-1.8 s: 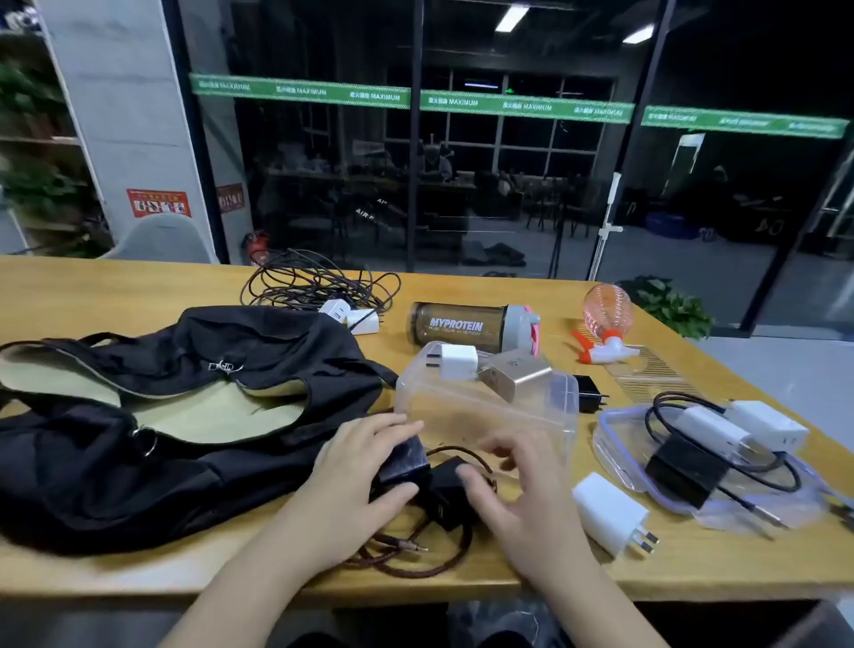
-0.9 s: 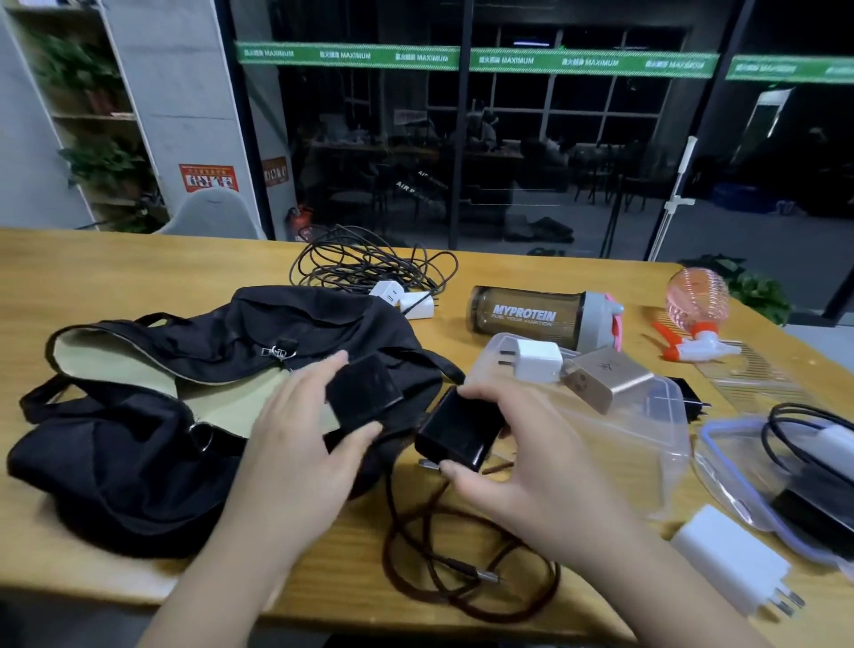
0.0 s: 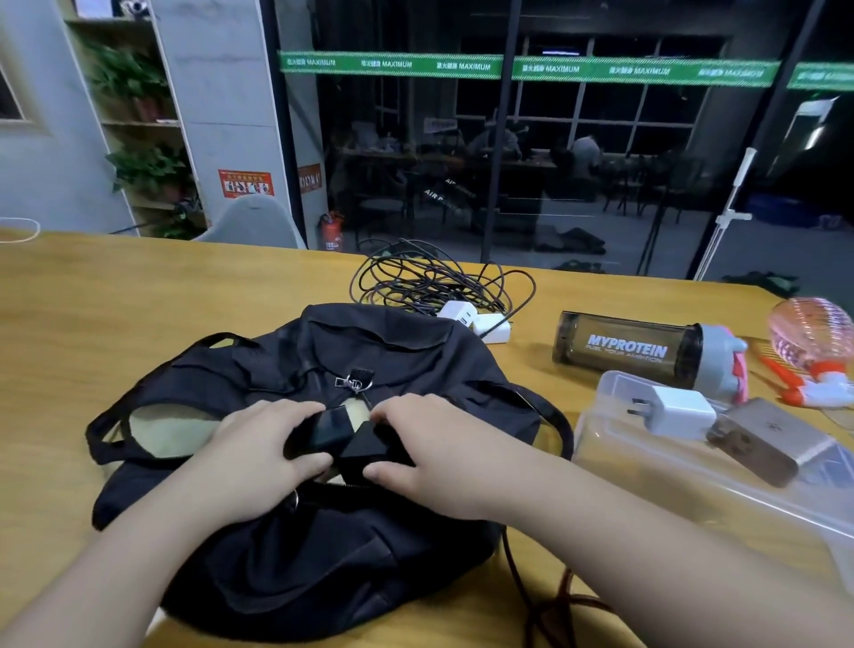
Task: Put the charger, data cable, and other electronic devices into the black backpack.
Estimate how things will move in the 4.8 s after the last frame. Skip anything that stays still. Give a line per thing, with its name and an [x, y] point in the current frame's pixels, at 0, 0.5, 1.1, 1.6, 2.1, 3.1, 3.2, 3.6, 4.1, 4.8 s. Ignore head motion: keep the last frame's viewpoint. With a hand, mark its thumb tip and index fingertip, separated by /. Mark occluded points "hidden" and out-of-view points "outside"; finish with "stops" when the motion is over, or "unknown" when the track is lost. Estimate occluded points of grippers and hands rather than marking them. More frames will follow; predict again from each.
glossy black charger: [322, 433] [342, 422] [335, 393] hidden hidden hidden hidden hidden hidden hidden
black block charger: [371, 450] [382, 412] [402, 385] [387, 396] [370, 389] [359, 395] stops
small white charger: [681, 413] [681, 413] [681, 413] [681, 413] [681, 413] [681, 413] [681, 413] [681, 413] [690, 412] [555, 367]
gold charger: [771, 441] [771, 441] [771, 441] [771, 441] [771, 441] [771, 441] [771, 441] [771, 441] [752, 432] [654, 443]
black backpack: [320, 474] [326, 467] [341, 453] [336, 450] [332, 458] [325, 447] stops
left hand: [332, 444]/[332, 391] [358, 452]/[364, 394] [338, 391]/[345, 346] [353, 391]/[358, 317] [356, 397]/[361, 348] [586, 408]/[587, 360] [613, 413]/[606, 351] [693, 414]/[666, 345] [700, 405]/[694, 363] [556, 361]/[546, 320]
right hand: [361, 464]/[369, 417] [390, 421]/[386, 387] [432, 390]/[416, 360] [418, 409]/[383, 372] [389, 407]/[375, 384] [589, 392]/[573, 336] [613, 399]/[608, 331] [678, 431]/[707, 357] [710, 436]/[737, 375] [621, 471]/[621, 394]

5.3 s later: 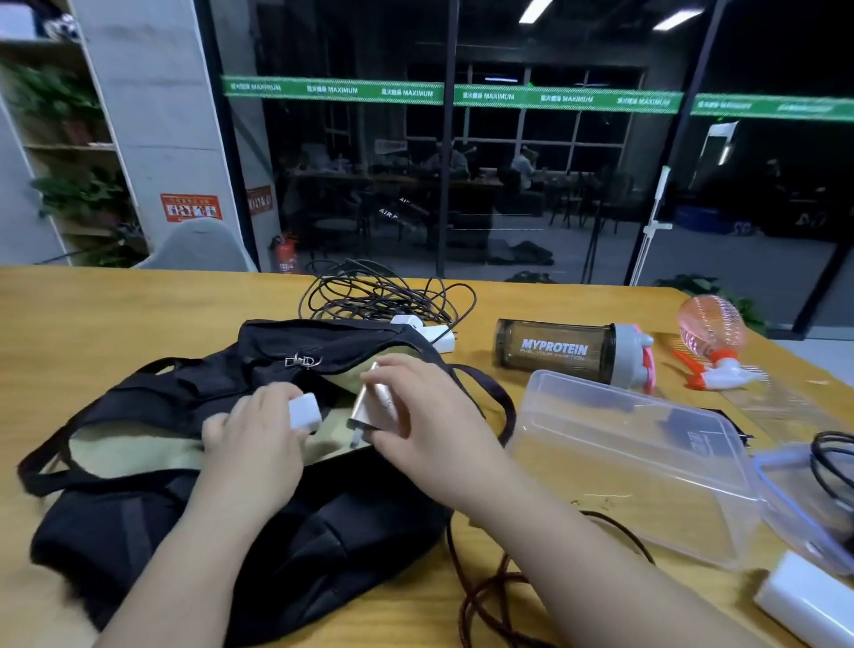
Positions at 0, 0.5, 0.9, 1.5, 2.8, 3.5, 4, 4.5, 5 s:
small white charger: [303, 412] [297, 433] [282, 426] [258, 416] [248, 420] stops
gold charger: [379, 406] [339, 422] [333, 411] [324, 395] stops
large white charger: [811, 604] [811, 604] [811, 604] [811, 604] [811, 604] [811, 604] [820, 620] [830, 581] [641, 483]
large black charger: outside outside outside outside outside outside outside outside [850, 460]
left hand: [299, 412]/[300, 386] [281, 432]/[286, 399] [326, 452]/[331, 426] [336, 429]/[329, 397] [689, 493]/[668, 398] outside/[835, 528] outside outside [669, 535]/[691, 451]
right hand: [363, 429]/[355, 370] [326, 437]/[335, 386] [340, 402]/[334, 399] [349, 422]/[347, 410] [675, 460]/[661, 397] [852, 488]/[842, 447] outside outside [762, 466]/[784, 388]

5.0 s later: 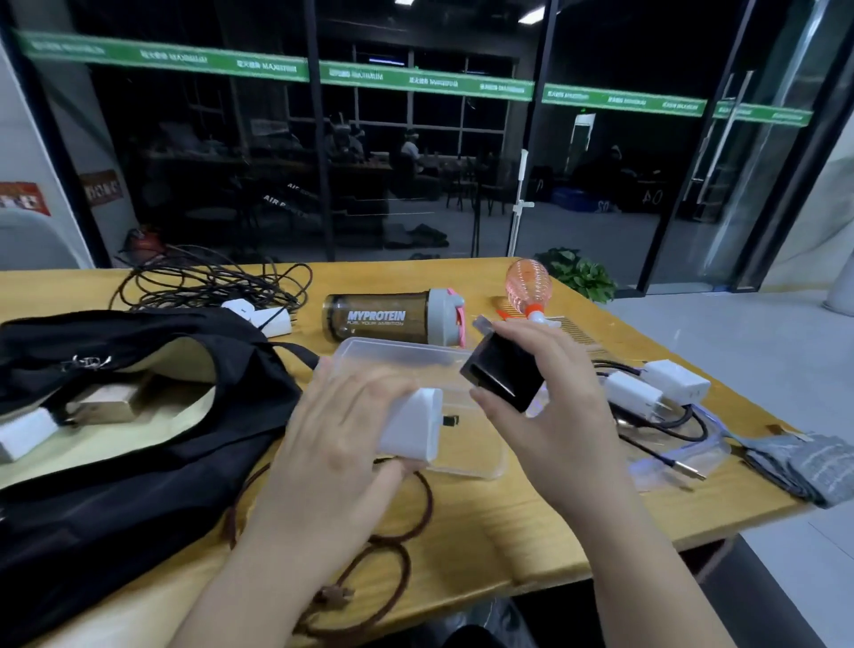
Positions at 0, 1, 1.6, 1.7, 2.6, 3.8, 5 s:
large white charger: [410, 424] [92, 430] [91, 438] [87, 436] [82, 405] stops
large black charger: [504, 370] [110, 376] [108, 417] [107, 409] [80, 389] hidden hidden
small black charger: [444, 420] [444, 420] [444, 420] [444, 420] [444, 420] hidden [515, 377]
left hand: [415, 462]/[418, 385] [119, 432]/[99, 381] [67, 447]/[94, 397] [43, 450]/[88, 408] [126, 431]/[146, 410] [506, 365]/[507, 285] [526, 392]/[503, 369]
right hand: [477, 390]/[488, 322] [145, 397]/[126, 330] [141, 425]/[128, 397] [148, 410]/[131, 382] [142, 408]/[115, 366] [494, 342]/[505, 273] [609, 391]/[600, 364]

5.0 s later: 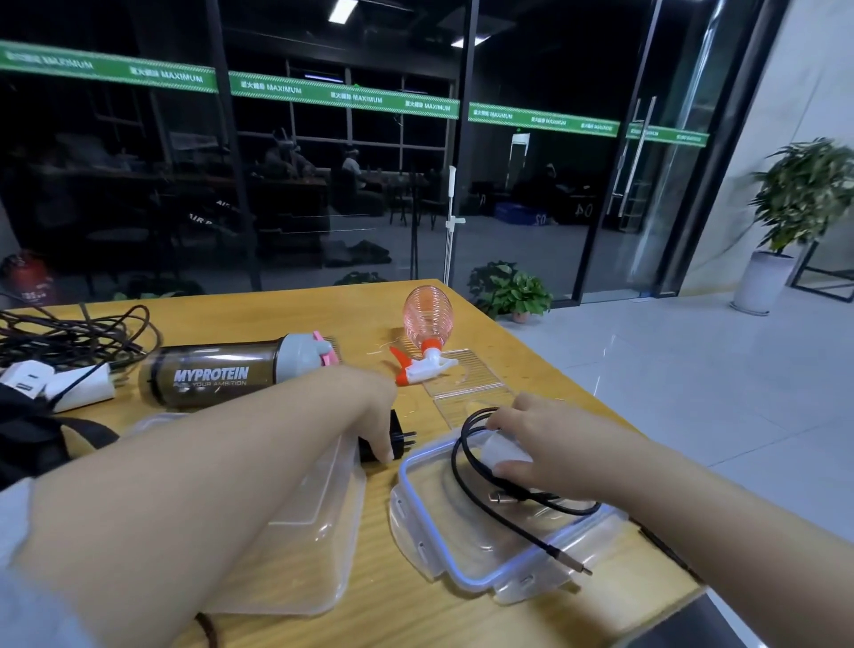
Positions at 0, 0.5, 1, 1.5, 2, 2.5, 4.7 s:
small black charger: [387, 438] [409, 385] [326, 367] [70, 416] outside outside hidden
slim white charger: [503, 452] [501, 448] [402, 419] [131, 454] outside outside outside
left hand: [395, 459]/[375, 428] [402, 410]/[399, 375] [327, 398]/[325, 345] [95, 442]/[118, 360] outside outside outside
right hand: [485, 456]/[481, 417] [482, 459]/[478, 412] [385, 439]/[378, 365] [173, 477]/[159, 381] outside outside outside

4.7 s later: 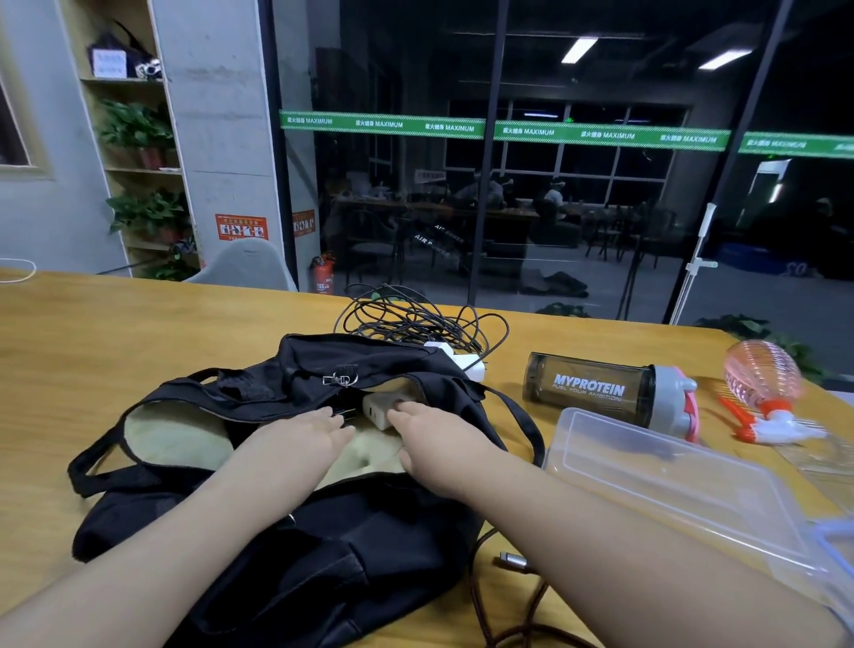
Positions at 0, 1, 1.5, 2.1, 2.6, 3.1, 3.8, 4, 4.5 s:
white dual-port charger: outside outside outside outside outside [552, 433] [389, 445] [395, 442] [370, 433]
left hand: [318, 467]/[349, 432] [649, 465]/[640, 436] [704, 505]/[685, 472] [683, 494]/[677, 497] [662, 501]/[657, 490] [445, 471]/[441, 454] [367, 498]/[390, 498] [369, 497]/[393, 499] [384, 501]/[407, 511]
right hand: [408, 444]/[394, 419] [691, 422]/[674, 372] outside outside [839, 442]/outside [503, 447]/[527, 372] [402, 459]/[403, 439] [419, 446]/[411, 435] [463, 529]/[453, 471]

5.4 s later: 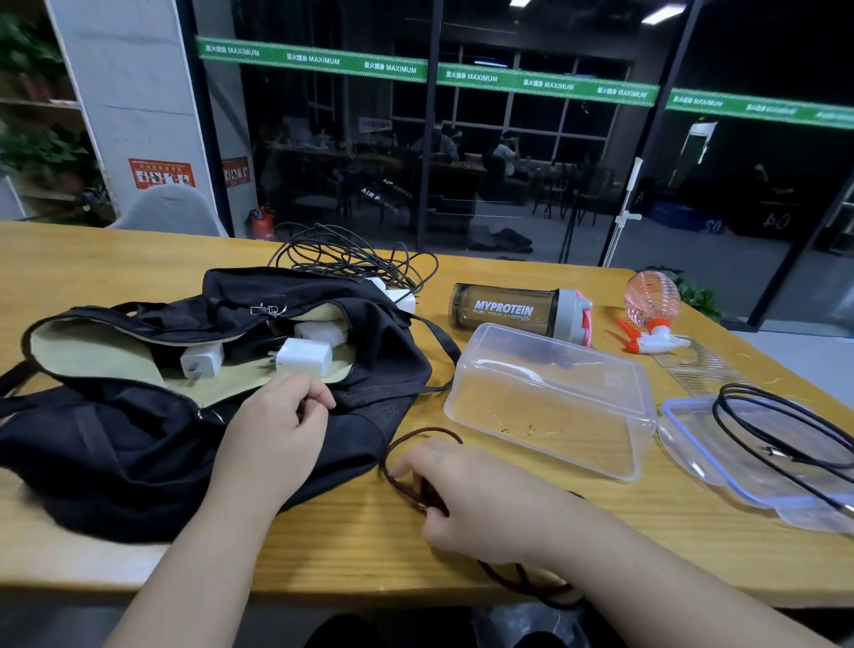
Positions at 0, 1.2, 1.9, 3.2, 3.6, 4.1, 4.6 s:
dark red braided cable: [447, 505] [305, 254] [288, 356] [299, 370] stops
coiled black data cable: [783, 434] [783, 434] [783, 434] [783, 434] [783, 434] [809, 428] [809, 428]
black backpack: [213, 404] [211, 399] [204, 395] [341, 385] stops
left hand: [309, 402]/[331, 410] [269, 416]/[261, 386] [299, 401]/[297, 403] [523, 415]/[513, 387] [561, 423]/[543, 397] stops
right hand: [423, 506]/[380, 463] [335, 243]/[303, 252] [255, 277]/[243, 296] [566, 342]/[547, 324] [710, 375]/[715, 345] [729, 432]/[738, 456] [740, 415]/[736, 424]

